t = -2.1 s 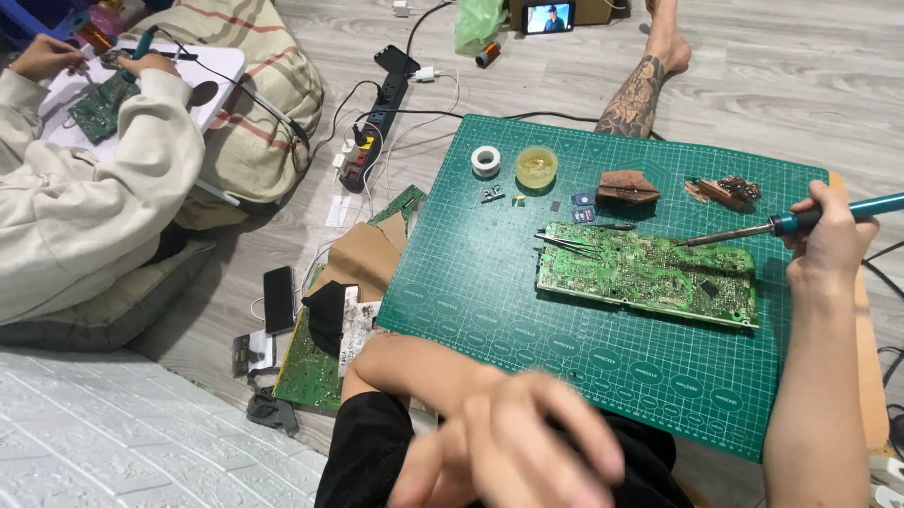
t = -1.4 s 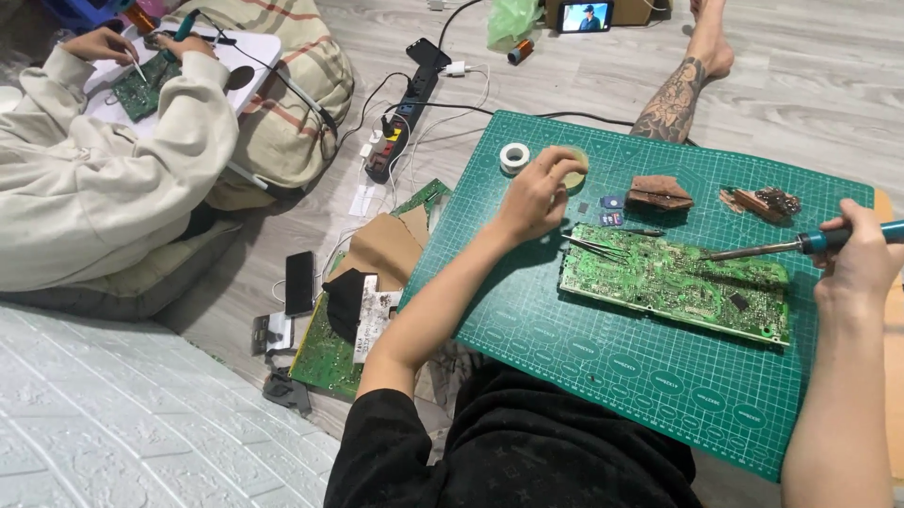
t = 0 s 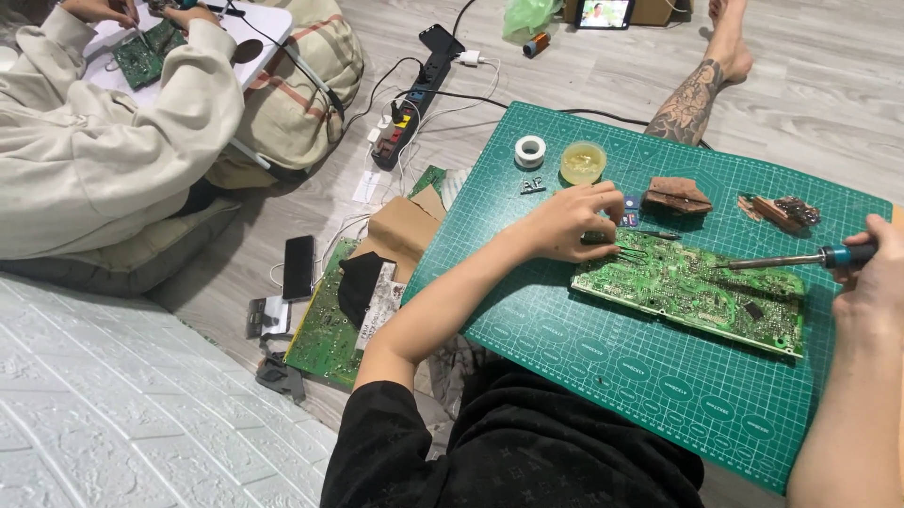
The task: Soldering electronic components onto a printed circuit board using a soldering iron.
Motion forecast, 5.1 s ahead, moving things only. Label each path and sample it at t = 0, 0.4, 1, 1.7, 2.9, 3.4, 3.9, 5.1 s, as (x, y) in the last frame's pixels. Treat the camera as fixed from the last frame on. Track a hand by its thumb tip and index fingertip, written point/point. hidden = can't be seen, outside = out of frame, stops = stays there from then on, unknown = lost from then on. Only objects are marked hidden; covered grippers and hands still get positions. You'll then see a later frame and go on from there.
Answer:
metal tweezers: (612, 250) (612, 250) (617, 239) (619, 234) (623, 208) (624, 209) (617, 202) (608, 214)
left hand: (617, 246)/(600, 243) (622, 251)/(601, 244) (618, 240)/(608, 235) (617, 232)/(616, 226) (623, 218)/(612, 215) (624, 223)/(609, 218) (619, 209)/(612, 210) (605, 212)/(597, 220)
right hand: (878, 220)/(862, 239) (880, 219)/(862, 240) (884, 219)/(859, 243) (884, 219)/(862, 244) (882, 222)/(862, 243) (883, 221)/(862, 242) (885, 220)/(862, 243) (890, 223)/(876, 226)

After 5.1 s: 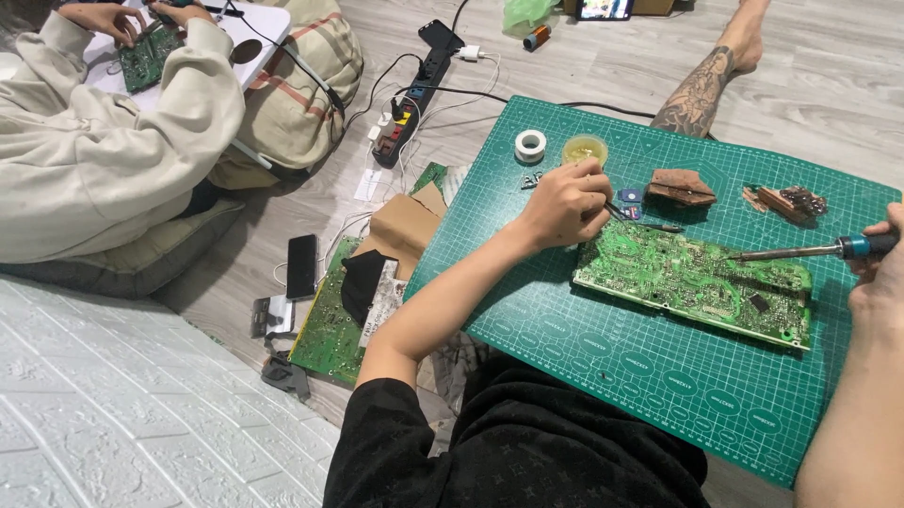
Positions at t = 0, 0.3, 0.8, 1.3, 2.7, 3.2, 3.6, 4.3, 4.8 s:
right hand: (900, 210)/(886, 213) (895, 209)/(874, 230) (894, 208)/(870, 229) (896, 210)/(871, 232) (898, 210)/(880, 218) (893, 211)/(871, 235) stops

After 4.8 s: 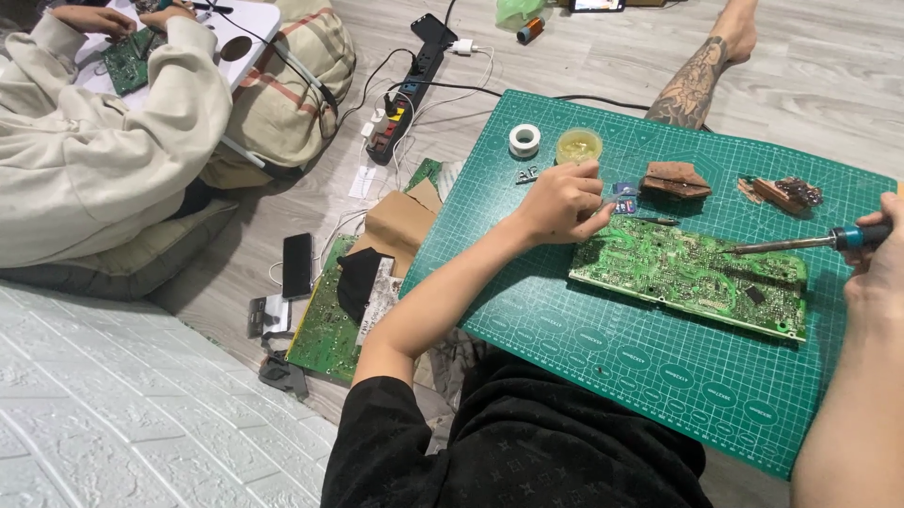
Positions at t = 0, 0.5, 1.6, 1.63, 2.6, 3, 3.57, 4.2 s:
metal tweezers: (600, 205) (601, 204) (602, 207) (602, 208) (619, 206) stops
left hand: (611, 202)/(583, 220) (609, 206)/(585, 221) (605, 211)/(582, 224) (605, 211)/(582, 224) (622, 210)/(604, 220) stops

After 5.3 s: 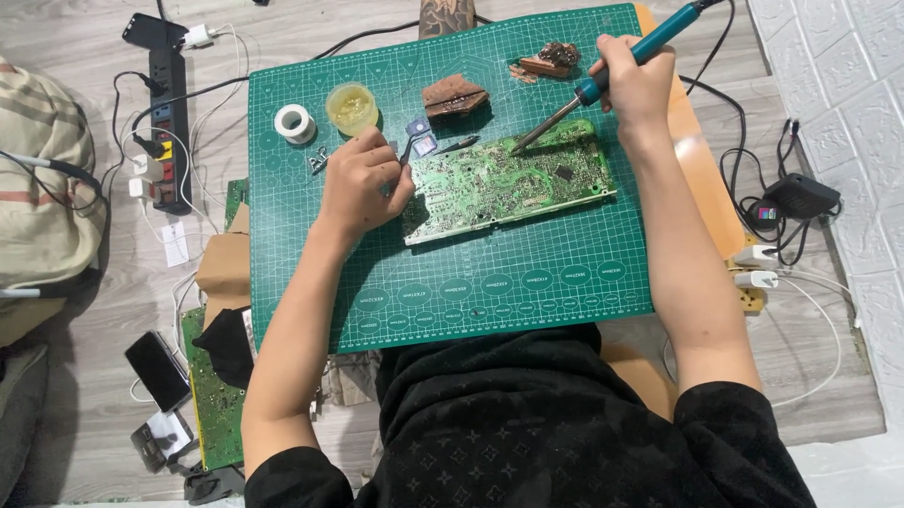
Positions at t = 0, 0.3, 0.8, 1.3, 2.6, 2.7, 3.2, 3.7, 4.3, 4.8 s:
teal-handled soldering iron: (589, 92) (588, 90) (608, 82) (613, 83) (616, 79) (614, 77) stops
right hand: (606, 39)/(598, 70) (605, 39)/(598, 69) (628, 30)/(617, 60) (637, 29)/(623, 61) (635, 31)/(622, 57) (629, 32)/(619, 55) (618, 27)/(616, 55) (619, 37)/(629, 35) (625, 35)/(628, 33) (626, 31)/(632, 31)

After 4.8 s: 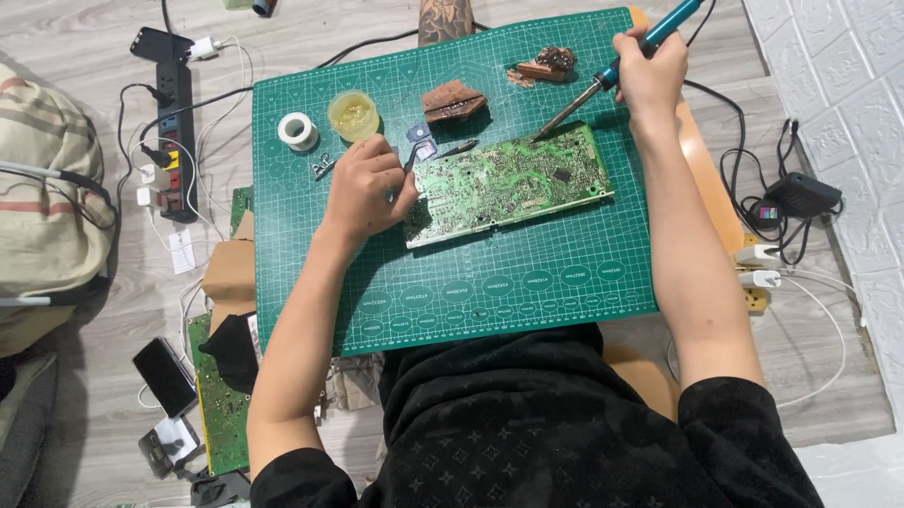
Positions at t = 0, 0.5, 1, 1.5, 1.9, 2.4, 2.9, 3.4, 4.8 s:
teal-handled soldering iron: (609, 78) (609, 69) (563, 61) (552, 68) (554, 70) (561, 69) (565, 66) (560, 73) (556, 75)
right hand: (623, 37)/(628, 37) (625, 27)/(631, 30) (598, 26)/(590, 42) (585, 36)/(580, 50) (587, 42)/(587, 49) (595, 39)/(593, 49) (600, 34)/(594, 52) (589, 44)/(582, 61) (598, 67)/(595, 48)

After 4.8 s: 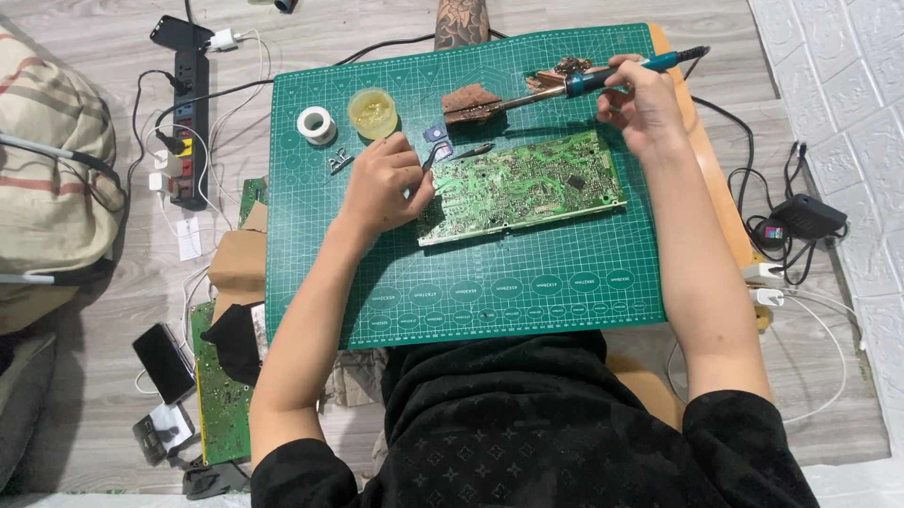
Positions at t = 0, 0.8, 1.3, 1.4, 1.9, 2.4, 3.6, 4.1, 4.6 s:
teal-handled soldering iron: (576, 85) (578, 88) (581, 84) (582, 88) (591, 70) (612, 88) (615, 54) stops
metal tweezers: (427, 165) (427, 164) (427, 162) (428, 162) (425, 160) (427, 153) (419, 148) (410, 149) (424, 144)
left hand: (426, 172)/(413, 189) (427, 171)/(414, 188) (428, 169)/(414, 184) (429, 171)/(417, 185) (425, 177)/(417, 185) (427, 174)/(417, 179) (419, 167)/(406, 172) (412, 148)/(407, 138) (419, 151)/(413, 141)
right hand: (618, 79)/(615, 60) (615, 97)/(619, 50) (615, 91)/(632, 64) (618, 94)/(634, 67) (631, 59)/(648, 38) (631, 55)/(632, 65) (645, 76)/(631, 60) unknown

